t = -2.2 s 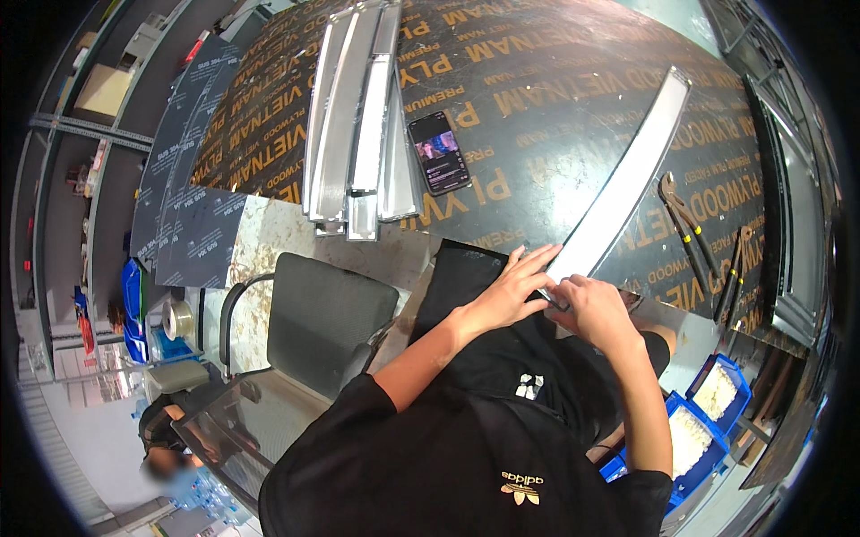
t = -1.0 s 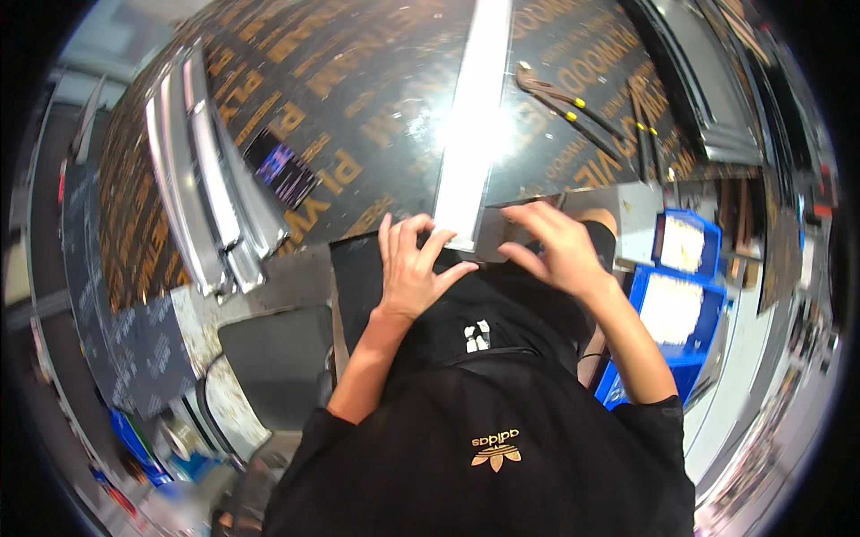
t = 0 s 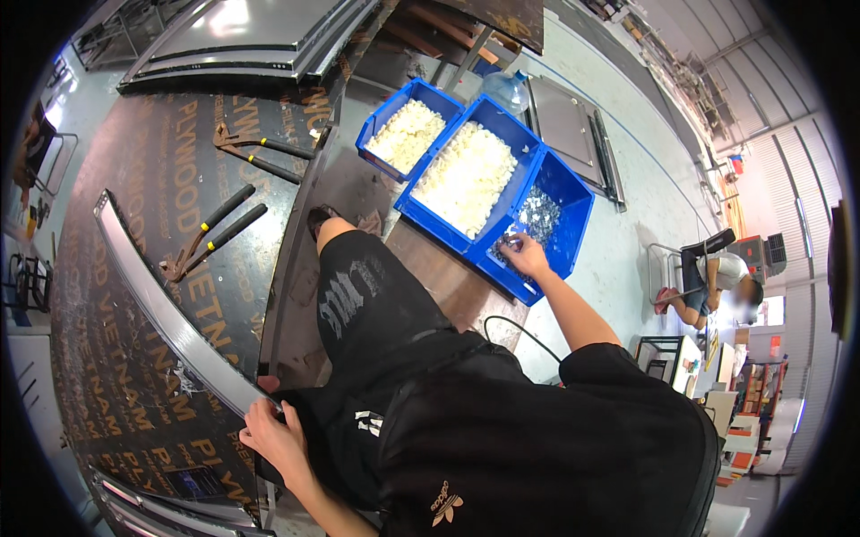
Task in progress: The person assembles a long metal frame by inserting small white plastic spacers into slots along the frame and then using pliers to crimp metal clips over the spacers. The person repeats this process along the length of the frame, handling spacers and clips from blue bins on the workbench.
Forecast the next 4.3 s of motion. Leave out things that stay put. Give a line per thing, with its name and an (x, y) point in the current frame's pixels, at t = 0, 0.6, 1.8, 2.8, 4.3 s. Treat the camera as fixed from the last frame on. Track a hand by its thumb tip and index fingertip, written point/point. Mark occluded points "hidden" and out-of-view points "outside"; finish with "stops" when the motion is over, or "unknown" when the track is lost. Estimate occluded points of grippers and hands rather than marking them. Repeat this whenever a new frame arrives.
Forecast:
long silver metal frame: (160, 309) (161, 312) (172, 316) (173, 340) (163, 328)
small metal clip: hidden (520, 240) (312, 285) (291, 369) hidden
left hand: (283, 403)/(273, 409) (285, 402)/(276, 409) (310, 378)/(294, 378) (291, 382)/(275, 371) (279, 370)/(263, 374)
right hand: (503, 247)/(513, 241) (519, 239)/(521, 237) (324, 290)/(323, 287) (303, 368)/(293, 362) (204, 258)/(189, 220)

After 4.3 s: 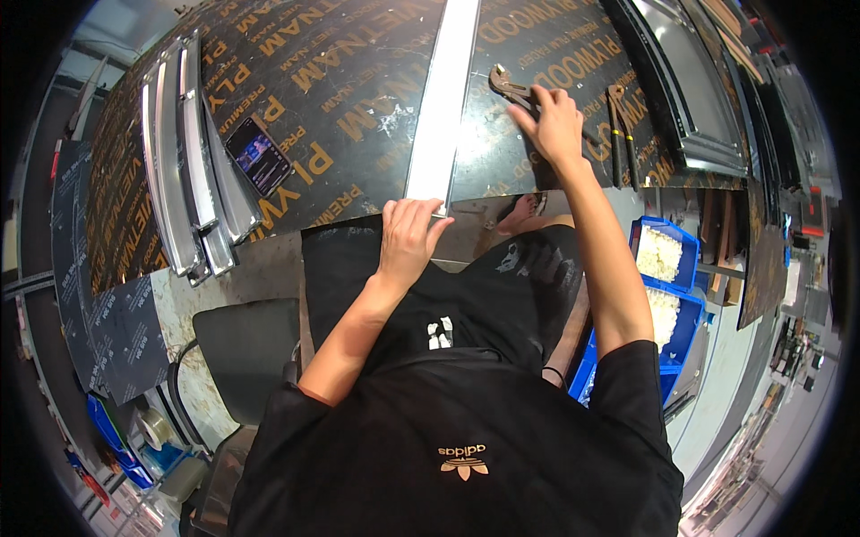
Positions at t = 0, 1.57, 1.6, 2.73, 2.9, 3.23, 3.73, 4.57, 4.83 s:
long silver metal frame: (445, 83) (449, 82) (450, 90) (443, 90) (443, 92) (444, 93) (444, 94) (443, 100) (442, 102)
pliers with black and yellow handles: (535, 105) (529, 259) (530, 260) (524, 239) stops
left hand: (448, 222)/(441, 207) (475, 220)/(469, 201) (473, 221)/(467, 201) (455, 217)/(448, 200) (455, 216)/(449, 201) (455, 217)/(451, 199) (451, 217)/(448, 202) (446, 219)/(441, 216) (446, 218)/(441, 215)
right hand: (514, 109)/(541, 84) (521, 272)/(507, 257) (520, 271)/(509, 259) (494, 229)/(500, 237) (495, 235)/(504, 245) (499, 235)/(508, 247) (498, 230)/(506, 239) (483, 231)/(496, 249) (483, 237)/(494, 253)

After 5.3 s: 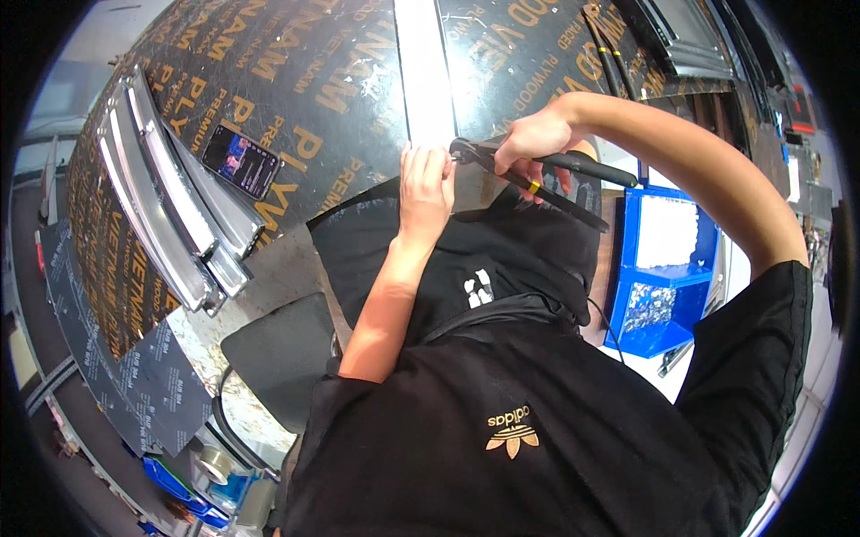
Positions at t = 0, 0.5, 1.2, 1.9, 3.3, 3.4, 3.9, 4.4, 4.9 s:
long silver metal frame: (422, 47) (419, 50) (382, 33) (428, 28) (430, 32) (430, 31) (454, 50) (407, 43) (405, 39)
pliers with black and yellow handles: (537, 172) (559, 162) (573, 194) (575, 198) (527, 65) stops
left hand: (452, 163)/(448, 157) (453, 169)/(449, 148) (418, 136)/(382, 107) (475, 182)/(469, 165) (492, 186)/(466, 170) (500, 196)/(476, 182) (504, 219)/(475, 213) (510, 225)/(485, 229) (487, 230)/(473, 224)
right hand: (499, 174)/(513, 189) (548, 156)/(527, 156) (578, 169)/(559, 164) (585, 166)/(561, 165) (505, 118)/(511, 102) (484, 146)/(491, 140) (527, 167)/(522, 150) (515, 130)/(519, 111) (652, 175)/(653, 166)

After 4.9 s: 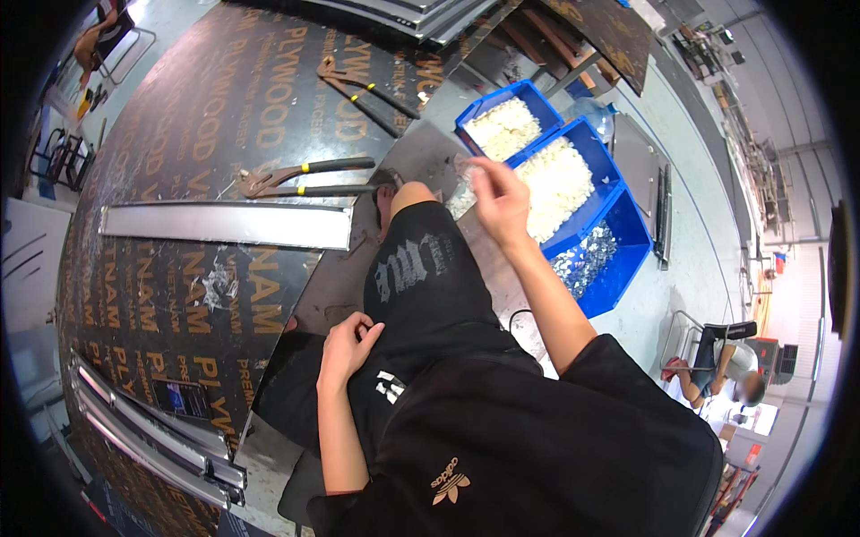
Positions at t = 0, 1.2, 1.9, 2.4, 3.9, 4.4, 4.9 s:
small white plastic spacer: hidden (469, 115) (353, 294) (334, 234) (343, 251) hidden hidden
left hand: (380, 327)/(368, 328) (378, 316)/(370, 315) (356, 297)/(355, 297) (334, 241)/(331, 235) (342, 256)/(340, 251) (340, 262)/(336, 260) (343, 256)/(337, 258)
right hand: (475, 173)/(471, 163) (470, 116)/(468, 114) (364, 306)/(358, 291) (366, 243)/(370, 222) (355, 248)/(355, 254) stops

